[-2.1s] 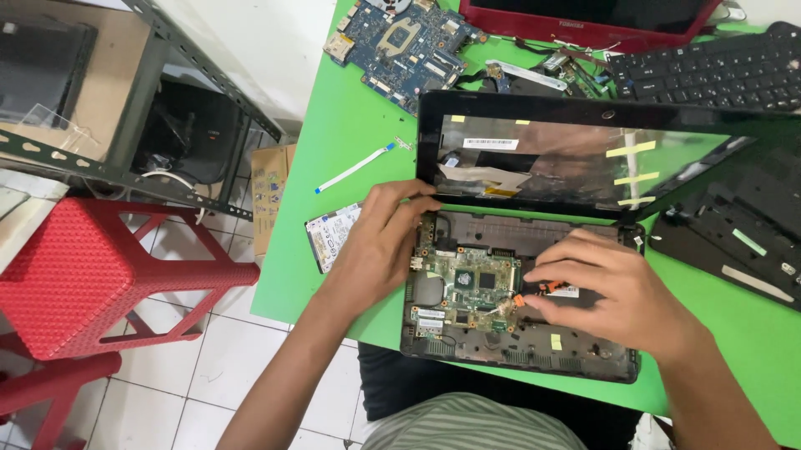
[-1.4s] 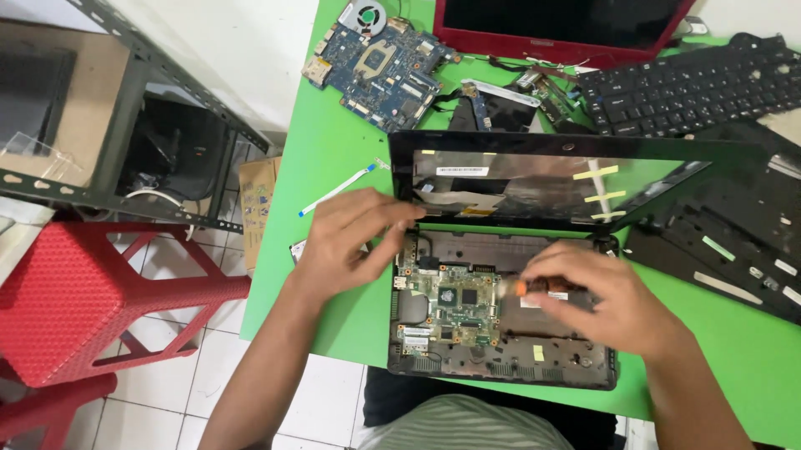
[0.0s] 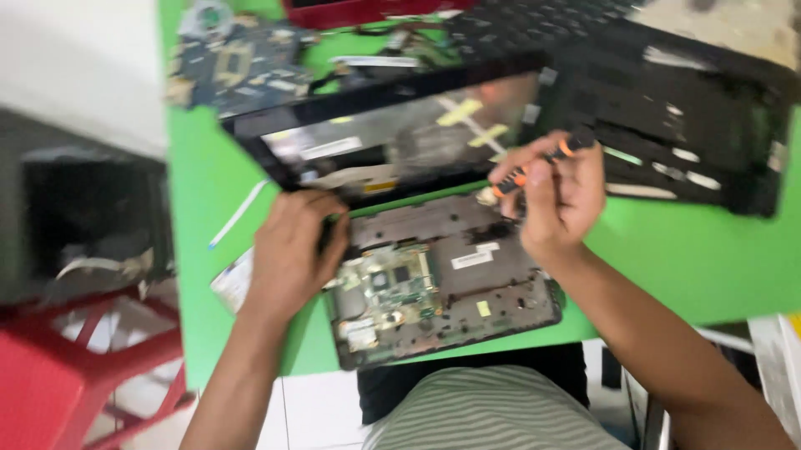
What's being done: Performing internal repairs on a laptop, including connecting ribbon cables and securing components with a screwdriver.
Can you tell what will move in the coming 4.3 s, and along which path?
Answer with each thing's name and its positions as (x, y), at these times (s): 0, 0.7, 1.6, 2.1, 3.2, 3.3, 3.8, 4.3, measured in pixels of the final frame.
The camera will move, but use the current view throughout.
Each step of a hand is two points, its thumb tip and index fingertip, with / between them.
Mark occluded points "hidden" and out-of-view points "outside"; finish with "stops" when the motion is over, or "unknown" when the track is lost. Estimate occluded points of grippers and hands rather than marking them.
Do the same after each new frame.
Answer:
open black laptop: (425, 219) (424, 224) (426, 213) (427, 214) (430, 218) (430, 218) (425, 230) (443, 227)
orange and black screwdriver: (534, 167) (492, 194) (471, 194) (480, 191) (504, 190) (493, 193) (457, 245) (464, 230)
left hand: (344, 217)/(343, 209) (277, 217)/(280, 220) (319, 207)/(312, 176) (315, 205)/(314, 177) (355, 240)/(354, 226) (292, 223)/(276, 202) (179, 137)/(217, 78) (351, 139)/(320, 133)
right hand: (543, 165)/(543, 150) (489, 191)/(488, 181) (462, 196)/(458, 187) (472, 191)/(465, 182) (496, 176)/(494, 165) (484, 181)/(480, 170) (434, 246)/(435, 237) (445, 233)/(434, 217)

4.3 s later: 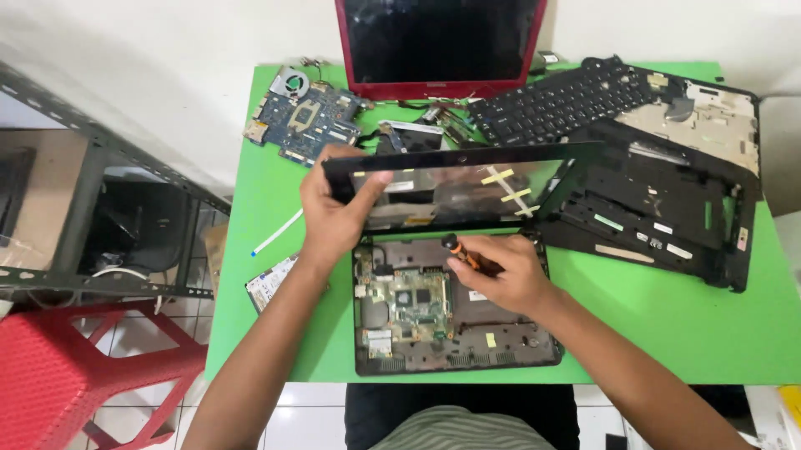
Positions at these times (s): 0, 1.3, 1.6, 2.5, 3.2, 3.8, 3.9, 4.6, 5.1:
open black laptop: (453, 256) (374, 253) (372, 247) (374, 253) (376, 239) (382, 243) (379, 241) stops
orange and black screwdriver: (471, 257) (502, 251) stops
narrow green port circuit board: hidden (461, 120) (460, 116) (457, 99) (540, 124) (537, 190) (538, 194) (536, 215) (540, 254)
left hand: (391, 172)/(369, 165) (229, 181)/(211, 197) (226, 184)/(209, 200) (255, 178)/(242, 190) (287, 156)/(270, 160) (252, 172)/(218, 144) (239, 182)/(200, 149) (505, 223)/(510, 176) (474, 192)/(468, 178)
right hand: (455, 258)/(447, 243) (470, 202)/(491, 183) (445, 157)/(442, 116) (471, 110)/(465, 69) (543, 102)/(525, 73) (552, 221)/(530, 175) (559, 219)/(532, 184) (513, 187)/(495, 167) (525, 249)/(483, 205)

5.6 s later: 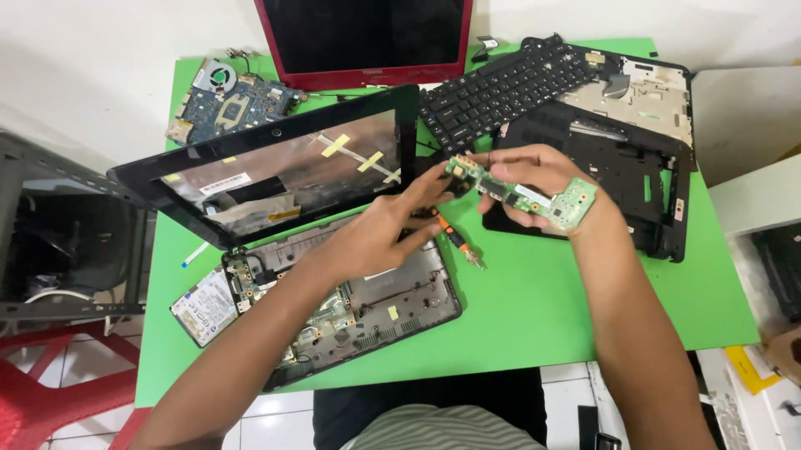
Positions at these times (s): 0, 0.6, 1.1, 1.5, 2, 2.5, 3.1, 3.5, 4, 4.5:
narrow green port circuit board: (519, 195) (515, 232) (492, 150) (505, 184) (463, 244) (429, 254) (426, 266) stops
left hand: (438, 224)/(449, 159) (449, 234)/(466, 200) (418, 189)/(420, 177) (439, 216)/(435, 212) (426, 201)/(423, 200) (411, 191)/(410, 190) (412, 205)/(412, 203) (417, 317)/(404, 284) (412, 277)/(407, 263) (398, 243)/(399, 214)
right hand: (500, 174)/(468, 164) (484, 221)/(452, 168) (524, 135)/(523, 145) (579, 165)/(481, 159) (485, 195)/(466, 213) (442, 242)/(428, 179) (437, 265)/(424, 228) (434, 258)/(414, 239) (430, 278)/(418, 262) (422, 260)/(416, 216)

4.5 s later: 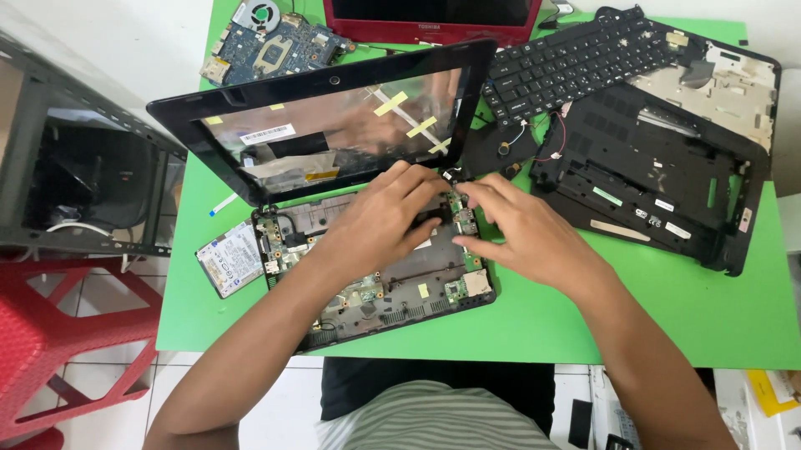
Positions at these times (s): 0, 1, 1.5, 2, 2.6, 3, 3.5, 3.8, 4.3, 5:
narrow green port circuit board: (467, 244) (462, 238) (464, 238) (462, 236) (456, 231) (454, 231) (458, 226) stops
left hand: (439, 221)/(445, 191) (449, 223)/(445, 181) (450, 238)/(441, 180) (447, 238)/(439, 184) (446, 221)/(440, 187) stops
right hand: (461, 243)/(460, 194) (473, 229)/(472, 188) (487, 247)/(469, 186) (470, 266)/(468, 230) (474, 305)/(459, 264) (475, 298)/(467, 271) (475, 300)/(475, 280) (475, 301)/(475, 279) (481, 300)/(480, 278) (469, 288)/(469, 249)

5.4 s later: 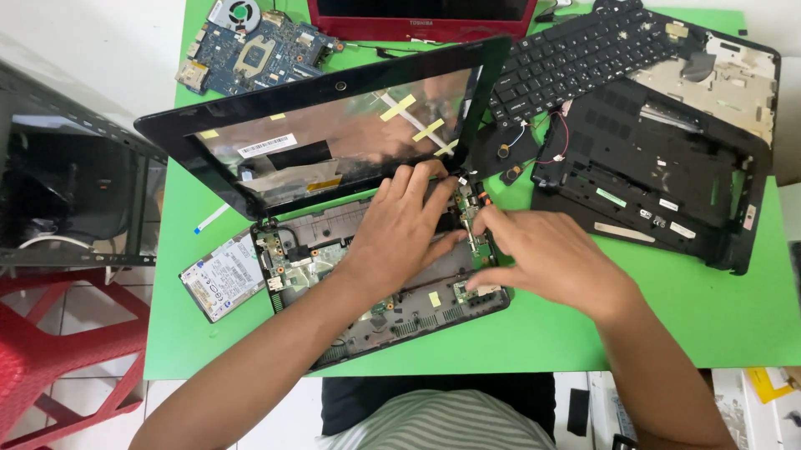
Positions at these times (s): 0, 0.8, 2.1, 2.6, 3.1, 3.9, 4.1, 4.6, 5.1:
open black laptop: (357, 202) (357, 202) (407, 189) (489, 177) (445, 216) (402, 220) (399, 223) (414, 222) (411, 222)
orange and black screwdriver: (488, 204) (488, 204) hidden hidden hidden hidden hidden hidden (585, 257)
narrow green port circuit board: (477, 240) (479, 246) (539, 295) stops
left hand: (458, 234)/(451, 188) (458, 242)/(450, 196) (230, 233)/(230, 201) (274, 195)/(271, 181) (295, 161)/(311, 153) (216, 135)/(287, 125) (231, 149)/(258, 188) (215, 125)/(284, 156) (237, 144)/(277, 167)
right hand: (470, 288)/(483, 232) (486, 244)/(487, 226) (504, 107)/(508, 94) (606, 108)/(614, 110) (551, 153)/(556, 153) (542, 175)/(539, 153) (549, 237)/(546, 225) (538, 314)/(518, 251) (585, 274)/(569, 248)

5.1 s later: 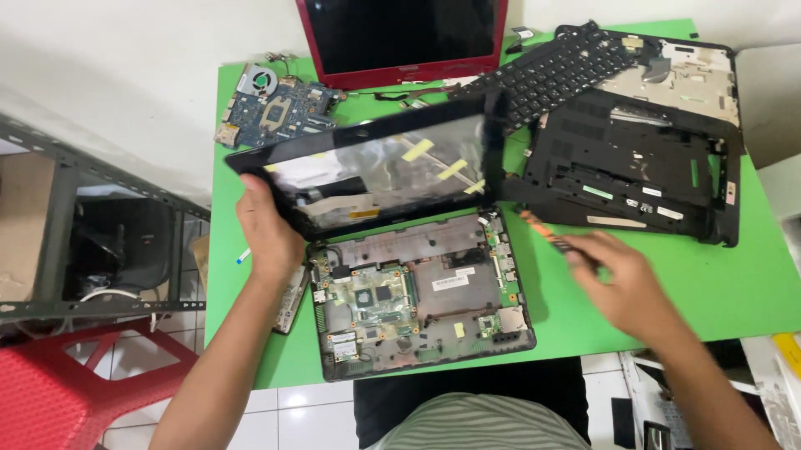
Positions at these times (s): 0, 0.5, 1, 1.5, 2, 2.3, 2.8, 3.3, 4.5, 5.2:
open black laptop: (407, 231) (419, 237) (423, 233) (429, 229) stops
orange and black screwdriver: (557, 241) (494, 227) (457, 198) (455, 196) (457, 206) (477, 203) (471, 210) (511, 176) (487, 213) (480, 219)
tiny screw: hidden hidden hidden hidden hidden hidden hidden (238, 170) (411, 236) (411, 237)
left hand: (249, 178)/(284, 194) (272, 179)/(295, 202) (239, 157)/(303, 160) (250, 164)/(302, 193) (253, 163)/(258, 170) (294, 187)/(294, 183) (292, 181)/(288, 188) (240, 173)/(236, 163) (406, 242)/(398, 215) (412, 243)/(400, 221)
right hand: (573, 262)/(556, 240) (517, 257)/(509, 235) (476, 216)/(466, 203) (472, 211)/(463, 193) (474, 217)/(469, 203) (483, 224)/(485, 202) (479, 234)/(478, 208) (493, 207)/(493, 182) (484, 218)/(496, 203) (470, 225)/(483, 213)

